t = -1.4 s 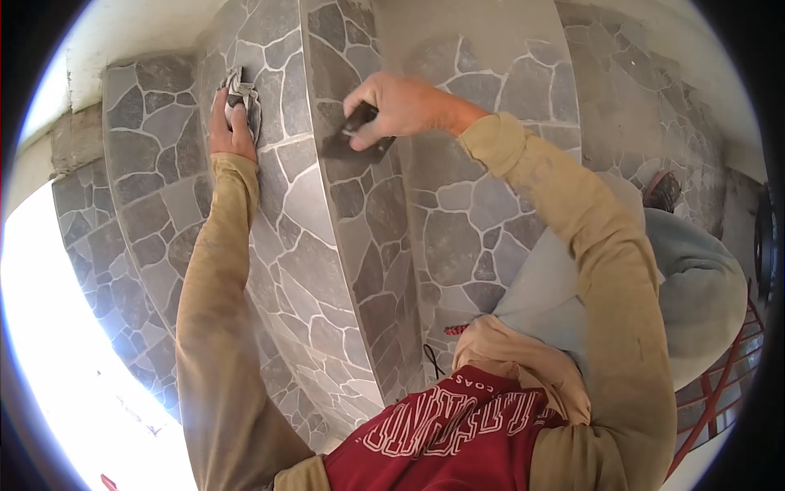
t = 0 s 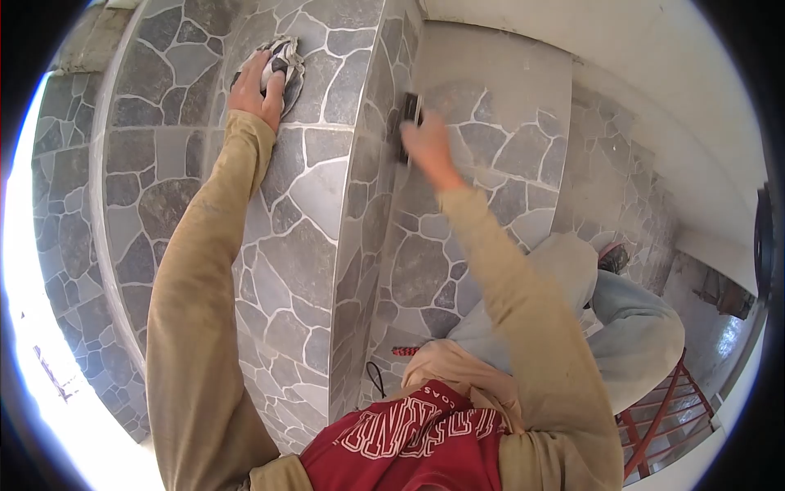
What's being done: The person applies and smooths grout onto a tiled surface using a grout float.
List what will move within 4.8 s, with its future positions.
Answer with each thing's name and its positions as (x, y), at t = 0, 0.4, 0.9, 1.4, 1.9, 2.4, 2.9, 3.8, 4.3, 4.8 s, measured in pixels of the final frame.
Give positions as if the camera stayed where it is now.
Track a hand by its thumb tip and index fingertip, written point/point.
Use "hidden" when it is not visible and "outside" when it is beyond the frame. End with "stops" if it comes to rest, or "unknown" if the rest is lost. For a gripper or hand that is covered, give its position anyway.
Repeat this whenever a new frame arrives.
black grout float: (410, 126) (498, 95) (403, 161) (404, 98) (419, 81) (520, 68) (476, 44) (675, 162) (673, 154) (686, 179)
black and white rag: (281, 69) (278, 72) (279, 72) (282, 68) (281, 68) (276, 70) (273, 69) (390, 30) (381, 140) (386, 164)
left hand: (277, 73)/(266, 52) (277, 74)/(265, 54) (276, 76)/(266, 54) (278, 73)/(268, 50) (277, 75)/(267, 52) (276, 76)/(265, 53) (275, 75)/(260, 53) (379, 53)/(395, 24) (381, 147)/(393, 111) (385, 161)/(392, 141)
right hand: (405, 121)/(406, 117) (491, 87)/(498, 93) (403, 159)/(410, 164) (407, 97)/(415, 105) (416, 77)/(419, 83) (511, 63)/(519, 65) (466, 46)/(473, 48) (674, 176)/(676, 180) (669, 176)/(671, 177) (688, 193)/(686, 192)

